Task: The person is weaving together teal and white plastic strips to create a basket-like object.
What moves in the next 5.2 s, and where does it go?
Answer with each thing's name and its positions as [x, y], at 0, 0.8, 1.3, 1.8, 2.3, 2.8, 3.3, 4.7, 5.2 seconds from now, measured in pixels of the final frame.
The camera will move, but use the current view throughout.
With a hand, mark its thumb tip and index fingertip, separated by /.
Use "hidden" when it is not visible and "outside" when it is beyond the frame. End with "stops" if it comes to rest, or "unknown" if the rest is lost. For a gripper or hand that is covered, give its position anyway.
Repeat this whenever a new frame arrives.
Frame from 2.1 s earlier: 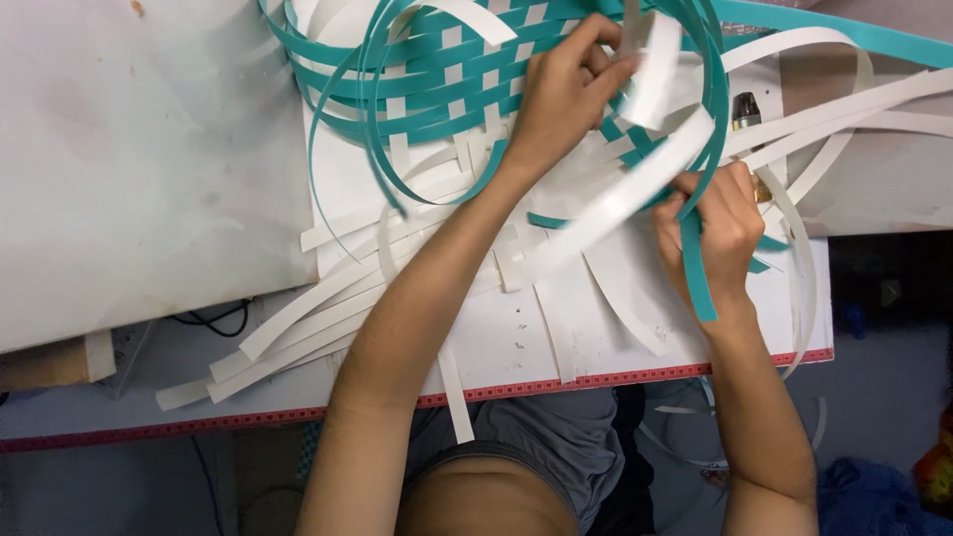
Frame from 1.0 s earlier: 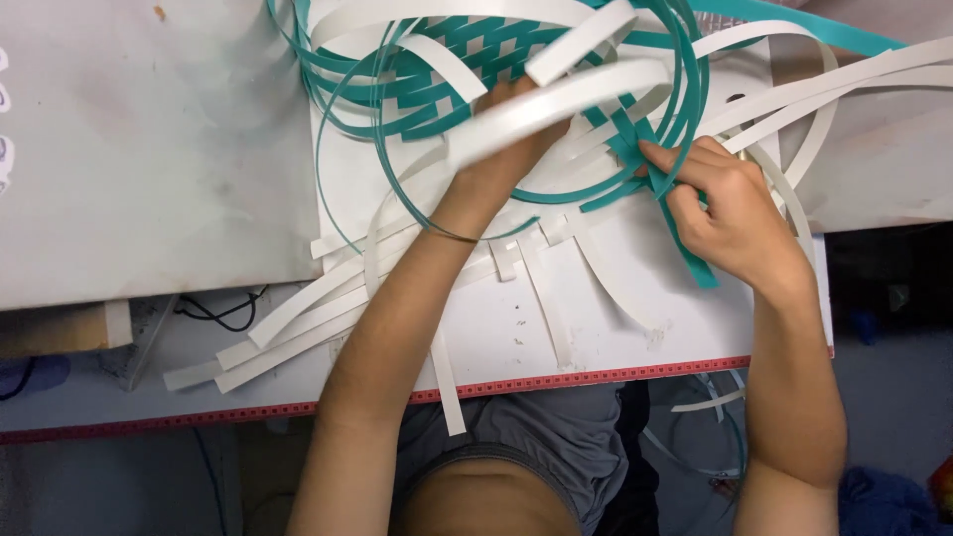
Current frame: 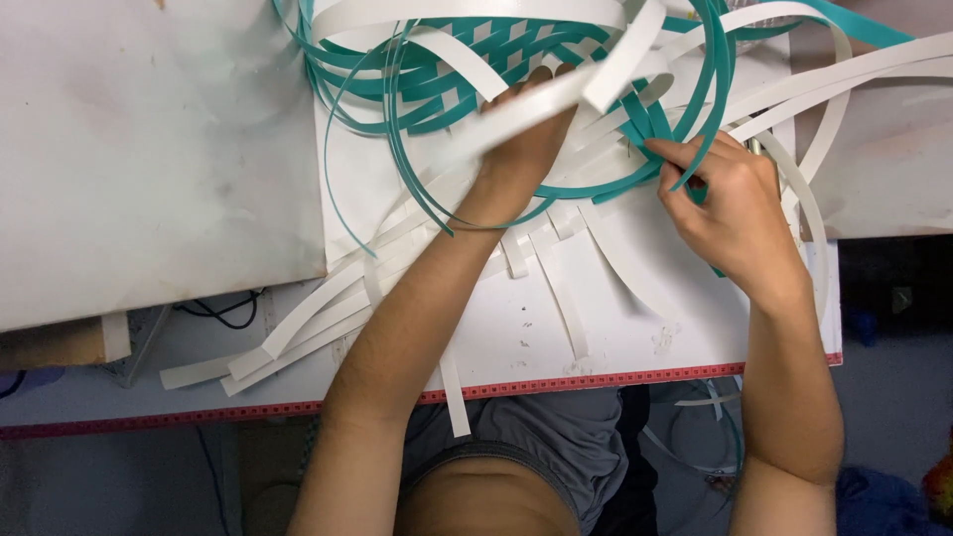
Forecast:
teal and white woven strip basket: [536, 131] [528, 129] [534, 125] [534, 120] [540, 118] stops
left hand: [549, 87]/[561, 78] [419, 288]/[421, 260] [477, 277]/[472, 235] [485, 265]/[472, 214] [492, 263]/[469, 204] [499, 260]/[478, 196] [509, 254]/[497, 171] [521, 241]/[499, 164] [523, 241]/[506, 165]
right hand: [669, 167]/[646, 145] [655, 159]/[635, 136] [521, 251]/[497, 221] [522, 251]/[499, 221] [550, 210]/[573, 162] [553, 189]/[569, 156] [559, 188]/[568, 158] [552, 190]/[561, 165] [554, 196]/[552, 173]

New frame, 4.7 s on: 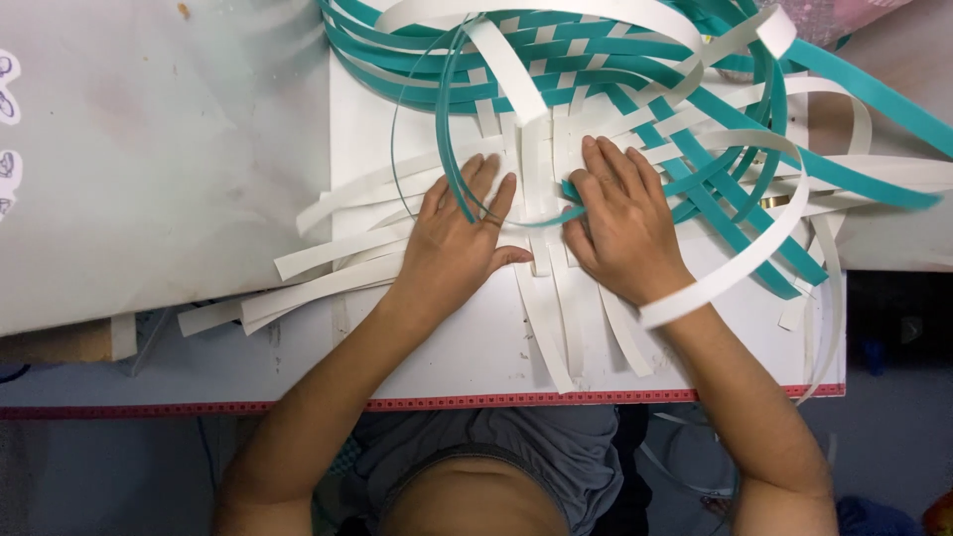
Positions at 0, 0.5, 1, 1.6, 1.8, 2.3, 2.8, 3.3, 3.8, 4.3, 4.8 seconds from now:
right hand: [563, 208]/[573, 183] [564, 214]/[564, 191] [653, 290]/[636, 268] [746, 201]/[771, 217] [751, 179]/[761, 220] [788, 160]/[793, 170] [842, 158]/[843, 172] [791, 177]/[855, 131] [707, 191]/[736, 197] [689, 186]/[693, 169] [670, 186]/[671, 168]

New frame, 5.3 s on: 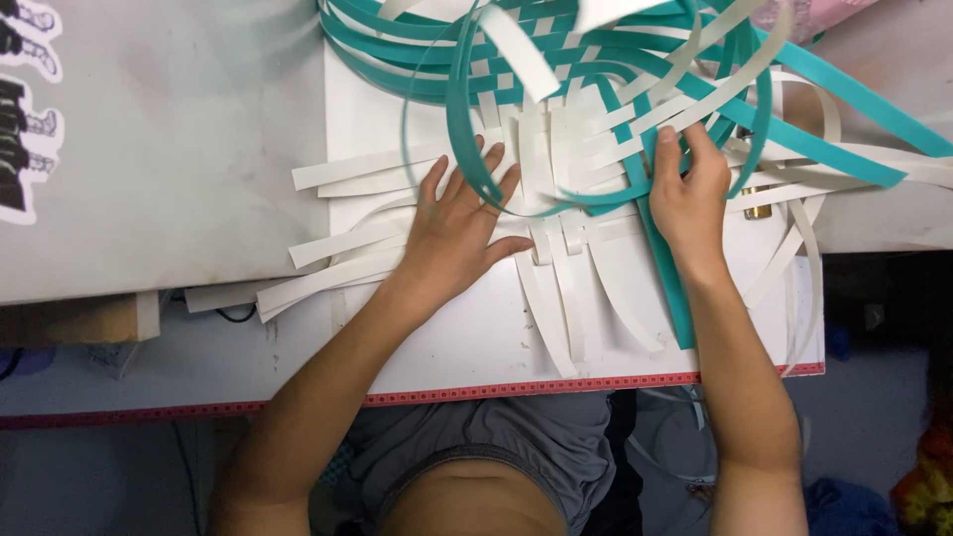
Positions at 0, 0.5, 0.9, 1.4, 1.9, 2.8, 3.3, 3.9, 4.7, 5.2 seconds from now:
left hand: [528, 247]/[515, 172] [530, 248]/[517, 173] [530, 248]/[517, 174] [530, 249]/[517, 175] [528, 247]/[515, 173] [532, 251]/[523, 176] [533, 246]/[522, 174] [536, 245]/[524, 177] [534, 241]/[520, 170] [506, 134]/[440, 79]
right hand: [678, 131]/[662, 145] [672, 144]/[657, 168] [661, 149]/[671, 140] [656, 145]/[662, 143] [660, 157]/[660, 166] [712, 179]/[697, 198] [666, 139]/[667, 143] [658, 91]/[675, 95] [644, 64]/[635, 56] [647, 79]/[631, 68]

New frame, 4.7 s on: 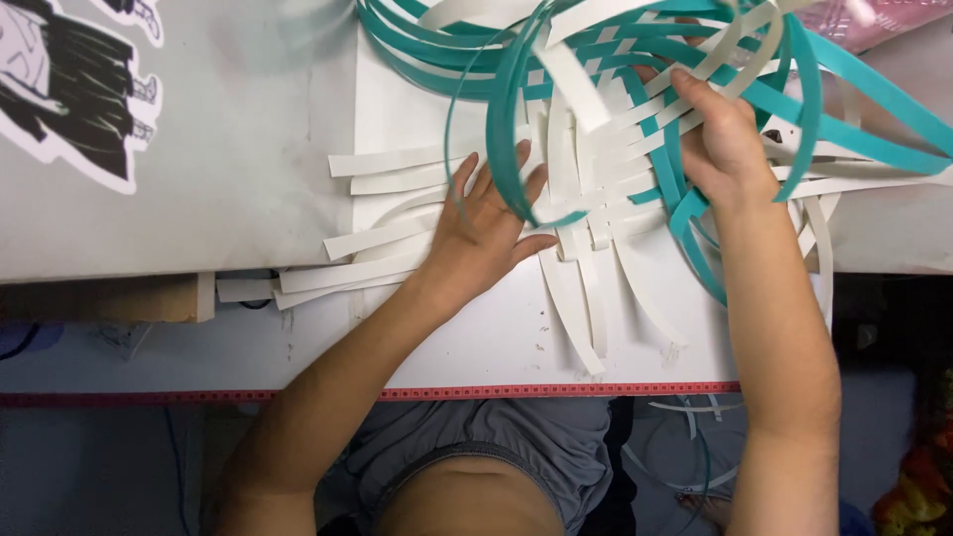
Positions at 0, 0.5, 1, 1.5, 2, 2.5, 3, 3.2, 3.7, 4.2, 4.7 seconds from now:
teal and white woven strip basket: [584, 116] [580, 111] [593, 119] [594, 132] [609, 142] [617, 152] [630, 156] [632, 156] [629, 162] [621, 160] [621, 162]
left hand: [551, 242]/[542, 170] [531, 132]/[469, 73] [533, 92]/[525, 78] [552, 122]/[548, 130] [593, 146]/[567, 52] [573, 140]/[579, 103] [578, 141]/[588, 94] [582, 142]/[589, 93] [587, 145]/[603, 96] [574, 122]/[575, 74] [561, 120]/[545, 77]
right hand: [675, 71]/[665, 63] [677, 86]/[660, 75] [699, 72]/[650, 73] [698, 86]/[655, 87] [680, 99]/[665, 80] [699, 91]/[639, 108] [710, 81]/[646, 95] [705, 86]/[643, 98] [687, 97]/[625, 112] [676, 99]/[636, 117] [672, 94]/[653, 143]

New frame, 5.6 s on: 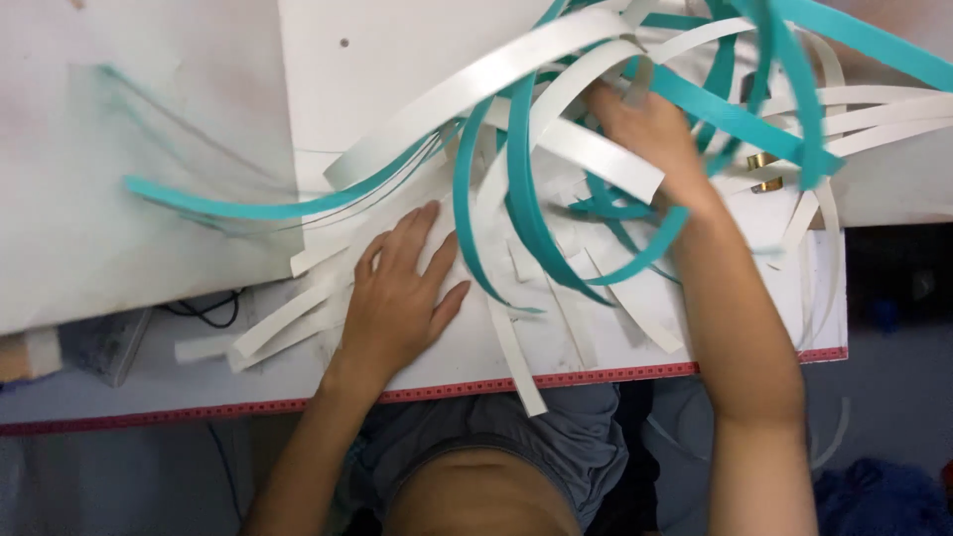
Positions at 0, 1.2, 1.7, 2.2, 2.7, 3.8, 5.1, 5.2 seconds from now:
left hand: [465, 282]/[458, 240] [454, 257]/[443, 190] [453, 256]/[445, 189] [455, 255]/[447, 188] [456, 255]/[448, 188] [458, 255]/[458, 191] stops
right hand: [593, 86]/[594, 120] [441, 309]/[446, 230] [451, 299]/[460, 219] [459, 283]/[456, 209] [489, 264]/[478, 209] [530, 257]/[505, 255] [498, 301]/[472, 261] [494, 294]/[473, 260]

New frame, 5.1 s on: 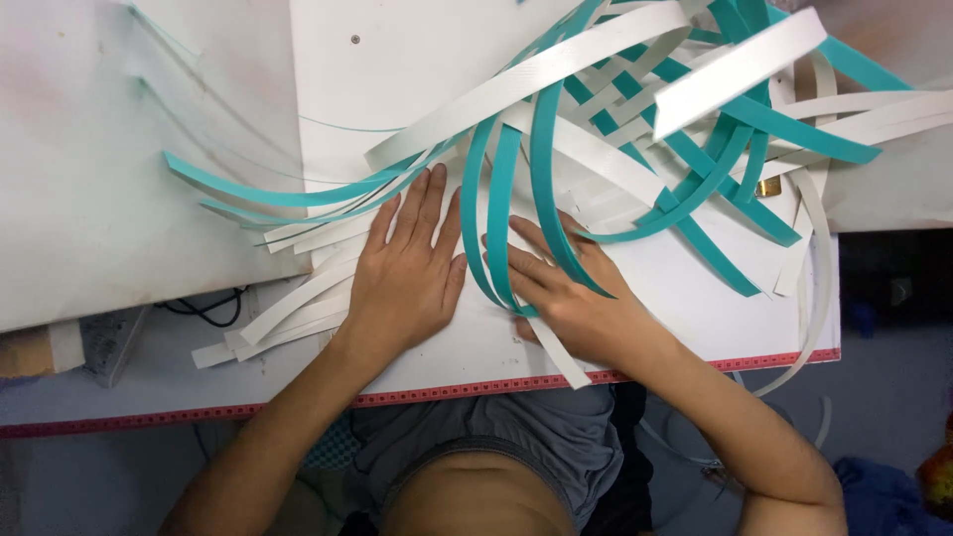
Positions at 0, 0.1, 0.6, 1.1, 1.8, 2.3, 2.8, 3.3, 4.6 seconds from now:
teal and white woven strip basket: [554, 153] [554, 152] [553, 155] [556, 153] [562, 151] [558, 150] [559, 148] [559, 148] [571, 168]
left hand: [465, 254]/[466, 189] [466, 255]/[466, 190] [464, 253]/[469, 191] [478, 255]/[479, 191] [477, 257]/[495, 195] [477, 253]/[497, 196] [478, 252]/[496, 195] [479, 253]/[496, 195] [543, 204]/[554, 176]
right hand: [508, 301]/[483, 261] [505, 295]/[484, 260] [518, 272]/[511, 236] [514, 281]/[519, 244] [521, 286]/[495, 256] [649, 311]/[595, 243] outside [714, 488]/[681, 468] [712, 67]/[688, 57]

